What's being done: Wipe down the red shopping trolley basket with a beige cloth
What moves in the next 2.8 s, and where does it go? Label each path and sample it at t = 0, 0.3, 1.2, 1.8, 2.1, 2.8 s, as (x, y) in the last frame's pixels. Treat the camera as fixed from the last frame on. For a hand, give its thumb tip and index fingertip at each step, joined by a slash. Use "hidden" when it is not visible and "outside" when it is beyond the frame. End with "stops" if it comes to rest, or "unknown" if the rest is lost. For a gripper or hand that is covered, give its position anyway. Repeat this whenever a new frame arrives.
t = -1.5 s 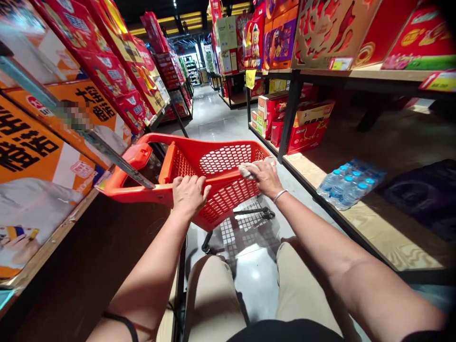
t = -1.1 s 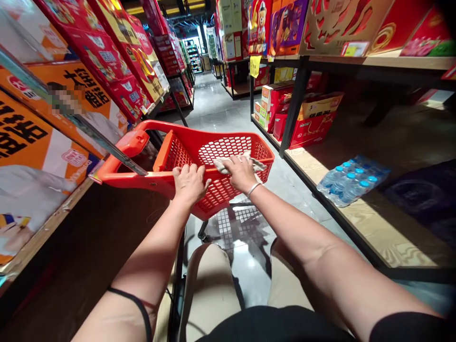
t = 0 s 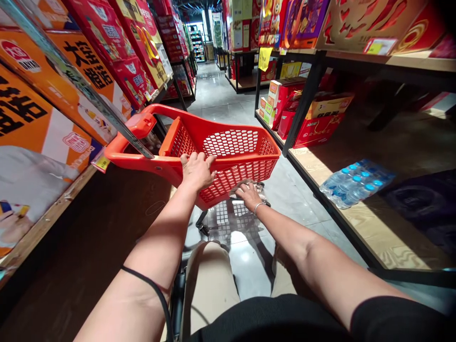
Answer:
beige cloth: (244, 189) (226, 181) (249, 177) (253, 159) (271, 158) (252, 178)
left hand: (217, 171)/(214, 159) (214, 169)/(214, 159) (215, 171)/(215, 160) (218, 174)/(216, 162) (220, 171)/(215, 161) (235, 172)/(236, 157)
right hand: (242, 194)/(234, 193) (230, 188)/(221, 182) (255, 181)/(246, 178) (257, 168)/(249, 156) (276, 161)/(267, 150) (254, 185)/(246, 180)

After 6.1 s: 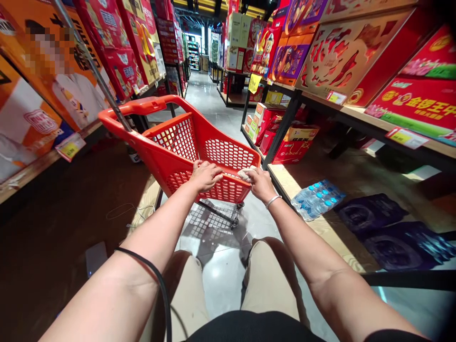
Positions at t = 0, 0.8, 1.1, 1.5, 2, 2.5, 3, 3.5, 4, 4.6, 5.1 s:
beige cloth: (247, 175) (242, 185) (237, 199) (239, 194) (245, 180) (249, 171) (240, 174) (219, 200) (218, 202) (226, 199) (211, 183)
left hand: (223, 176)/(223, 175) (216, 179)/(225, 173) (216, 180)/(225, 174) (222, 186)/(233, 176) (225, 188)/(230, 179) (228, 189)/(230, 180) (223, 180)/(220, 180) (209, 187)/(213, 189) (206, 188)/(211, 190) (207, 190)/(207, 192) (207, 201)/(208, 190)
right hand: (248, 180)/(242, 176) (240, 199)/(232, 194) (237, 210)/(228, 205) (242, 204)/(231, 197) (252, 192)/(241, 182) (250, 174)/(243, 170) (242, 182)/(234, 175) (224, 207)/(214, 202) (218, 209)/(212, 208) (231, 206)/(222, 202) (214, 194)/(205, 188)

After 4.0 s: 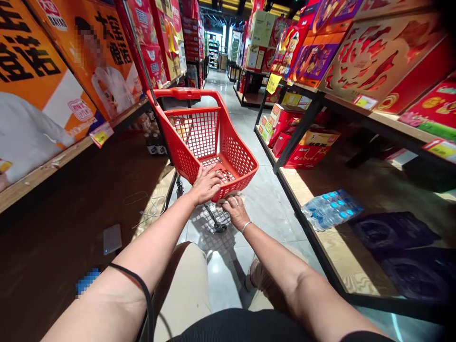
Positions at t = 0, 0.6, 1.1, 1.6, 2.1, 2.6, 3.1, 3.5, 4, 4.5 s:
beige cloth: (228, 199) (236, 197) (224, 180) (226, 180) (235, 175) (240, 173) (238, 175) (227, 189) (233, 184) (236, 171)
left hand: (219, 185)/(223, 187) (220, 187)/(219, 189) (218, 197)/(220, 186) (219, 196)/(220, 186) (217, 188)/(219, 188) (215, 194)/(212, 190) (207, 181)/(209, 182) (204, 179)/(206, 183) (201, 179)/(204, 185) (201, 183)/(202, 186)
right hand: (227, 206)/(221, 205) (240, 205)/(232, 200) (226, 191)/(218, 184) (227, 187)/(222, 180) (240, 182)/(231, 174) (244, 176)/(237, 174) (240, 186)/(230, 176) (227, 202)/(218, 198) (235, 196)/(225, 189) (238, 184)/(228, 178)

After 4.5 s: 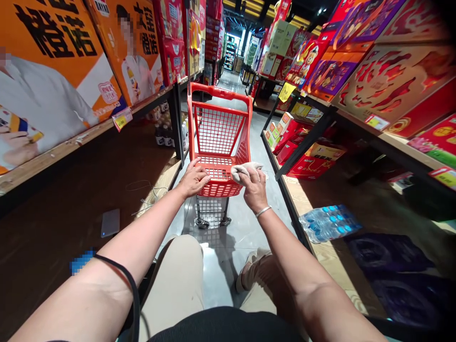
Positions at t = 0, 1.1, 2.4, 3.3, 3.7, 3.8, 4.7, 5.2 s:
red shopping trolley: (220, 145) (226, 148) (222, 148) (221, 147) (221, 148) (221, 149) (229, 156) (232, 157)
beige cloth: (244, 171) (245, 166) (232, 186) (234, 189) (242, 158) (241, 157) (237, 170) (244, 168)
left hand: (209, 178)/(209, 182) (213, 179)/(210, 182) (208, 188)/(214, 184) (205, 186)/(214, 184) (204, 188)/(213, 185) (203, 188)/(210, 185) (207, 186)/(208, 184) (213, 191)/(206, 190)
right hand: (245, 185)/(236, 177) (244, 173)/(237, 170) (231, 197)/(225, 189) (235, 200)/(227, 195) (244, 163)/(236, 160) (243, 162)/(236, 159) (238, 180)/(230, 171) (243, 182)/(236, 169)

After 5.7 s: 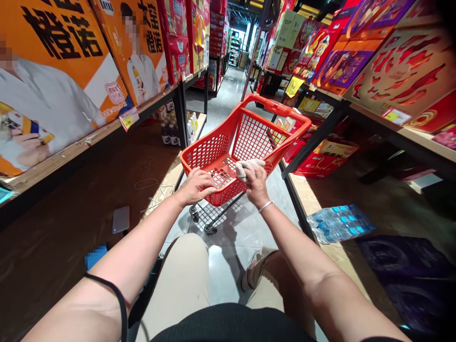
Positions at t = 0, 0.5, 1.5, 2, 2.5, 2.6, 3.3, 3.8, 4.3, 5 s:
beige cloth: (247, 168) (230, 190) (237, 192) (232, 176) (253, 166) (248, 169) (239, 169) (259, 157) (243, 165) (230, 169)
left hand: (216, 190)/(215, 190) (212, 186)/(213, 191) (208, 186)/(207, 191) (208, 186)/(203, 191) (210, 186)/(204, 192) (210, 185)/(203, 191) (214, 192)/(203, 188) (219, 186)/(221, 186) (216, 184)/(218, 186) (214, 184)/(221, 177)
right hand: (248, 180)/(241, 169) (231, 200)/(223, 193) (240, 196)/(233, 195) (235, 185)/(223, 175) (253, 174)/(243, 167) (249, 178)/(237, 170) (244, 172)/(235, 164) (259, 159)/(253, 156) (250, 166)/(241, 162) (237, 172)/(227, 166)

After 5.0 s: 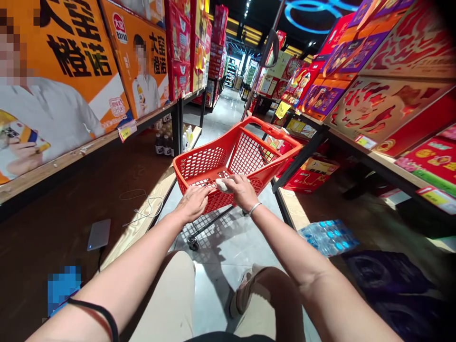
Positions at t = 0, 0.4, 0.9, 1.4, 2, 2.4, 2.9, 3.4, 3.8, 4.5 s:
red shopping trolley: (234, 168) (235, 168) (237, 168) (236, 169) (237, 168) (241, 171) stops
beige cloth: (224, 183) (258, 168) (255, 173) (217, 189) (225, 197) (227, 203) (239, 193) (255, 189) (246, 204) (257, 203)
left hand: (207, 198)/(215, 191) (203, 197)/(210, 191) (204, 191)/(208, 189) (202, 199)/(210, 187) (198, 197)/(206, 186) (200, 193)/(202, 185) (216, 192)/(221, 179) (215, 195)/(220, 180) (214, 196)/(220, 181) (211, 194)/(216, 180)
right hand: (230, 186)/(221, 181) (263, 173)/(254, 166) (260, 176)/(251, 169) (223, 193)/(214, 185) (228, 203)/(222, 197) (233, 208)/(224, 202) (242, 200)/(235, 193) (259, 194)/(253, 187) (249, 209)/(243, 206) (260, 210)/(258, 198)

